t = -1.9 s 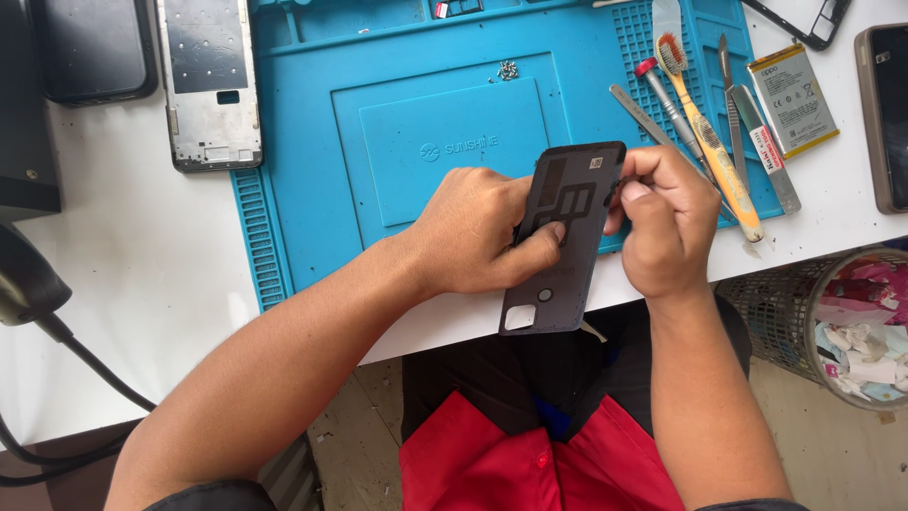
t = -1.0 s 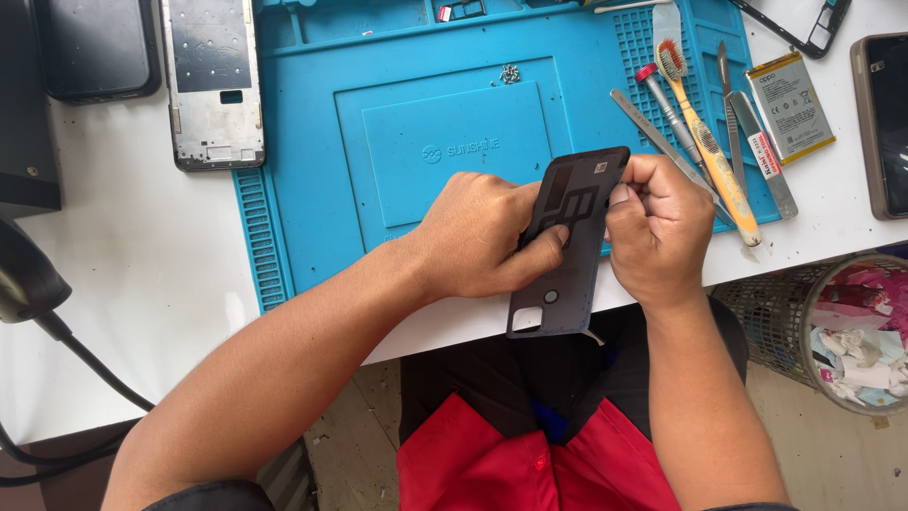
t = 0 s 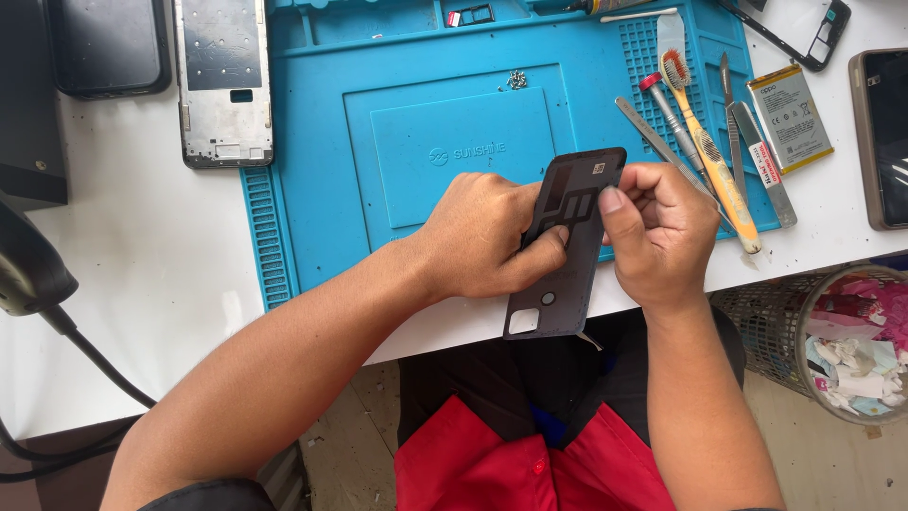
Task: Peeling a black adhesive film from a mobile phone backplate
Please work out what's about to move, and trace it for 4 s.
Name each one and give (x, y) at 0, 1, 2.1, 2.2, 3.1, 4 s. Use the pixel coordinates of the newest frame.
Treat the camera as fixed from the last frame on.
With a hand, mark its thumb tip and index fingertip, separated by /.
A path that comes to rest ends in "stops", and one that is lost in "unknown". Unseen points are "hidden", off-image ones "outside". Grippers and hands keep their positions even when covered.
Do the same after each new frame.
black phone backplate: (565, 243) (565, 243) (563, 230) (560, 231) (558, 219) (569, 239)
left hand: (565, 225)/(527, 235) (565, 229)/(526, 234) (559, 206)/(527, 226) (557, 206)/(526, 225) (552, 193)/(524, 221) (571, 224)/(528, 235)
right hand: (613, 188)/(611, 192) (613, 190)/(607, 190) (625, 173)/(612, 182) (618, 168)/(616, 178) (614, 174)/(609, 179) (609, 185)/(600, 198)

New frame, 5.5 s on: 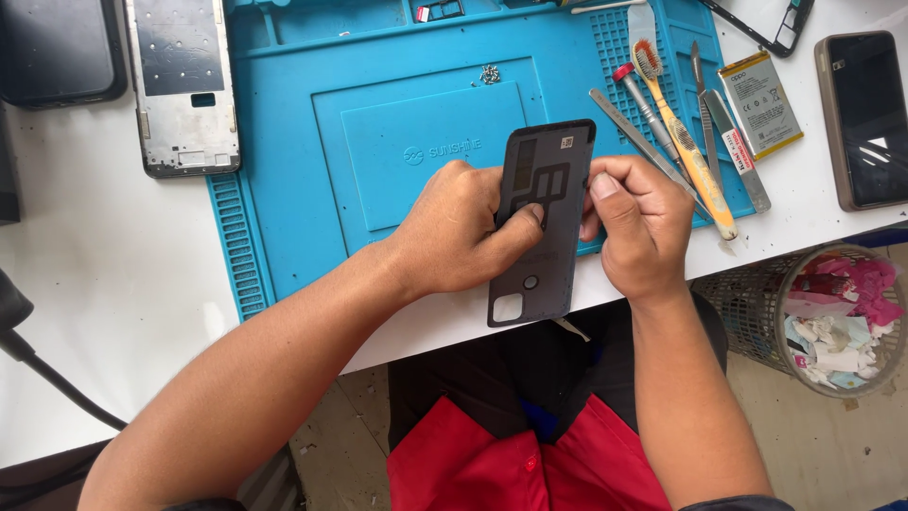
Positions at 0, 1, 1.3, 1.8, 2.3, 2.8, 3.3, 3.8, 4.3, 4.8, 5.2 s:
left hand: (535, 203)/(494, 231) (534, 202)/(495, 229) (532, 199)/(496, 229) (535, 201)/(498, 229) (537, 212)/(501, 236) (536, 208)/(498, 233) (535, 206)/(501, 235) (533, 217)/(488, 230) (535, 219)/(491, 227) (536, 223)/(497, 227) (528, 215)/(490, 221)
right hand: (599, 176)/(576, 185) (605, 172)/(585, 175) (607, 170)/(588, 169) (600, 174)/(587, 169) (582, 172)/(580, 178) (621, 176)/(601, 196) (631, 171)/(620, 193) (800, 342)/(810, 334) (745, 276)/(779, 238) (744, 292)/(744, 280) (782, 330)/(808, 328)

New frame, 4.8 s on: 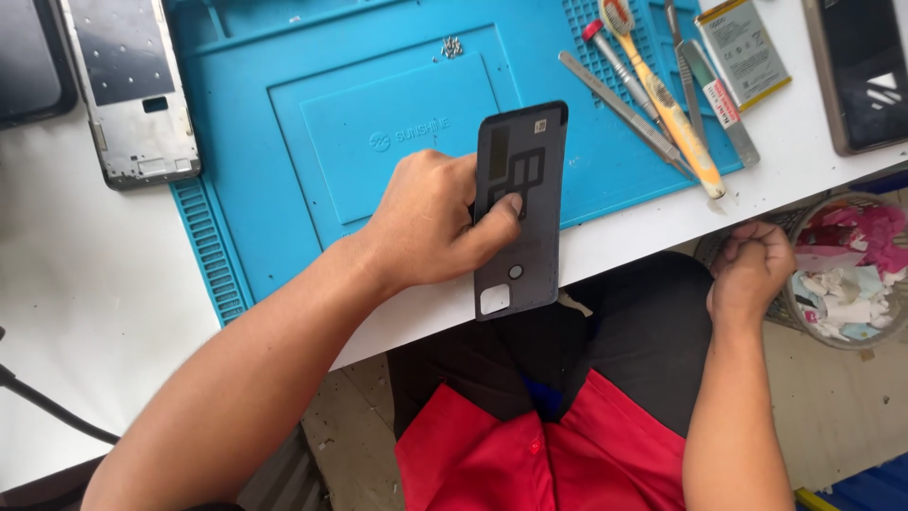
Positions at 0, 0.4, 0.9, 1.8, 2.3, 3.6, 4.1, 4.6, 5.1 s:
black phone backplate: (519, 210) (506, 210) (502, 204) (486, 206) (490, 199) (497, 215) (502, 223) stops
left hand: (508, 201)/(469, 208) (500, 194)/(461, 204) (496, 176)/(478, 195) (479, 171)/(469, 200) (479, 177)/(453, 190) (492, 197)/(473, 199) (491, 205)/(472, 204) (494, 197)/(477, 212) (492, 195)/(472, 211)
right hand: (741, 251)/(740, 239) (775, 287)/(802, 283) (561, 107)/(542, 124) (567, 129)/(553, 118) (542, 171)/(564, 177) (615, 185)/(621, 160) (554, 139)/(542, 139) (552, 118)/(541, 150) (556, 128)/(545, 136)

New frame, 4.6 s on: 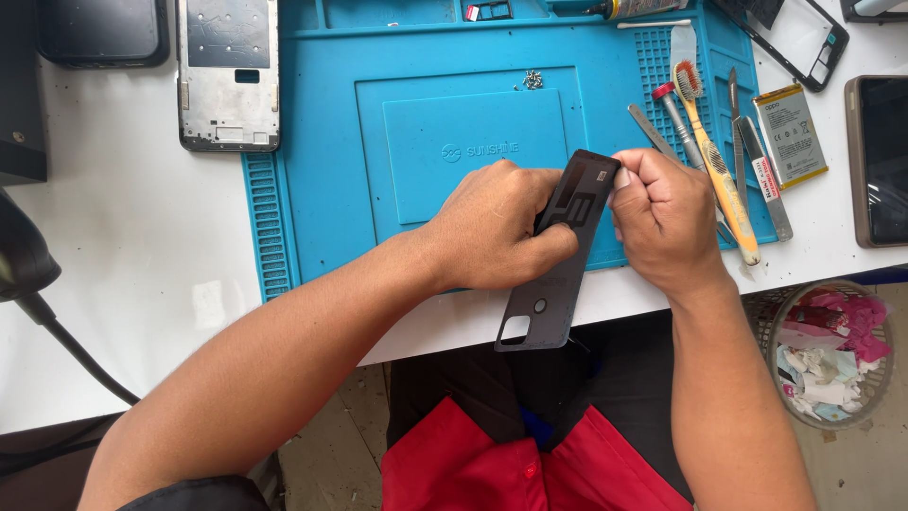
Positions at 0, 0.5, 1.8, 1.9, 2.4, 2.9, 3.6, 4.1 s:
black phone backplate: (559, 251) (555, 248) (549, 262) (558, 258) (635, 222) (550, 227) (531, 216) (527, 207)
left hand: (566, 223)/(546, 234) (564, 221)/(542, 232) (565, 237)/(536, 246) (572, 232)/(554, 247) (578, 274)/(623, 228) (616, 241)/(595, 206) (579, 204)/(553, 222) (571, 214)/(566, 233)
right hand: (624, 160)/(604, 187) (626, 170)/(610, 175) (622, 184)/(604, 193) (635, 181)/(614, 190) (692, 141)/(668, 159) (625, 186)/(609, 192) (615, 180)/(600, 203) (613, 181)/(596, 202)

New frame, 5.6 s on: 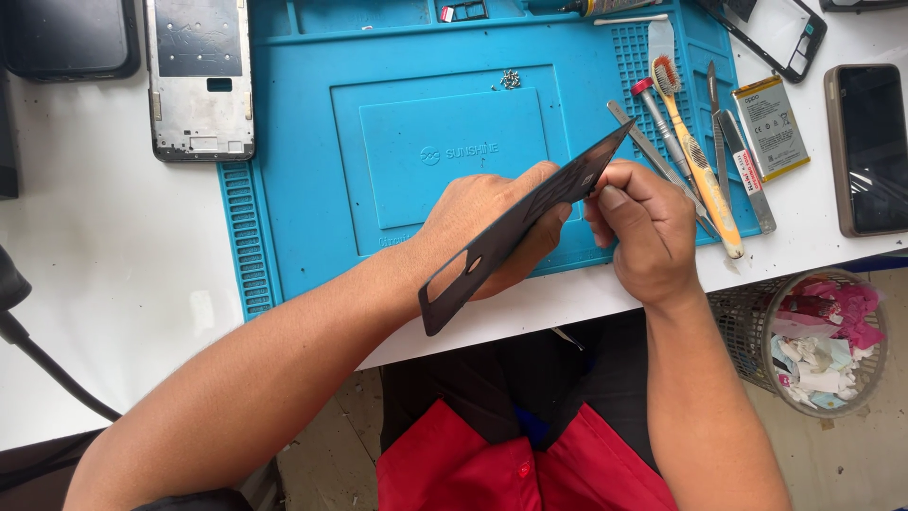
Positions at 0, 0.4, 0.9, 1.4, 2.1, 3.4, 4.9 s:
black phone backplate: (521, 227) (520, 226) (496, 203) (511, 217) (503, 204) (494, 197) (509, 212)
left hand: (559, 212)/(551, 206) (558, 217)/(547, 213) (556, 233)/(545, 223) (560, 232)/(549, 223) (553, 236)/(543, 227) (560, 239)/(552, 230) (552, 237)/(545, 230)
right hand: (606, 187)/(584, 208) (590, 185)/(585, 207) (606, 182)/(582, 196) (586, 189)/(580, 200) (593, 188)/(582, 194) (595, 180)/(590, 186) (602, 182)/(587, 194)

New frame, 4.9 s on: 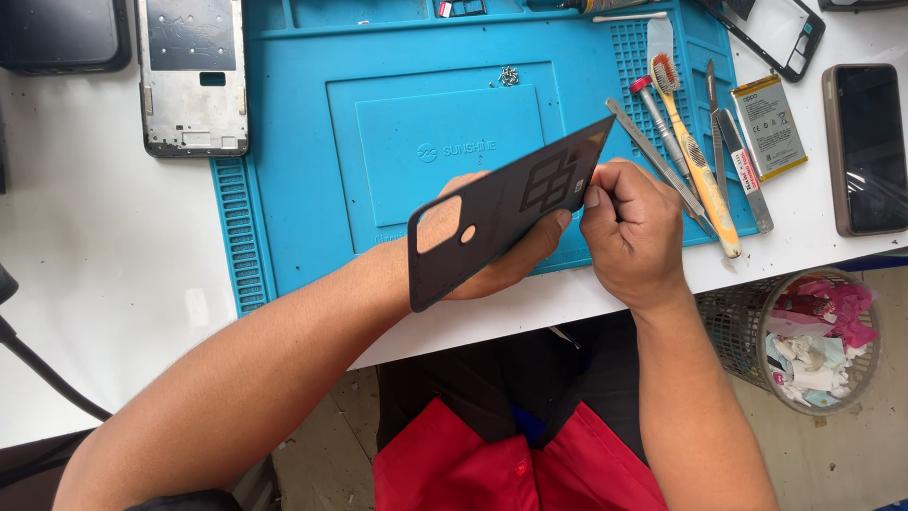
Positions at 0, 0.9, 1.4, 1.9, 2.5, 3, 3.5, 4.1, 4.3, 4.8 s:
black phone backplate: (505, 212) (500, 208) (485, 185) (489, 192) (495, 206) (502, 214) (500, 209) (498, 204) (495, 199) (503, 212)
left hand: (548, 237)/(542, 230) (544, 227)/(538, 231) (556, 229)/(540, 234) (564, 230)/(544, 241) (568, 235)/(538, 249) (558, 230)/(519, 249) (554, 231)/(518, 242) (580, 226)/(538, 248) (582, 224)/(542, 246) (568, 225)/(530, 247)
right hand: (599, 182)/(584, 194) (591, 184)/(580, 193) (606, 184)/(583, 195) (603, 184)/(583, 184) (593, 186)/(583, 197) (607, 188)/(593, 214) (599, 190)/(588, 210) (611, 191)/(592, 215) (614, 189)/(588, 206) (599, 190)/(597, 210)

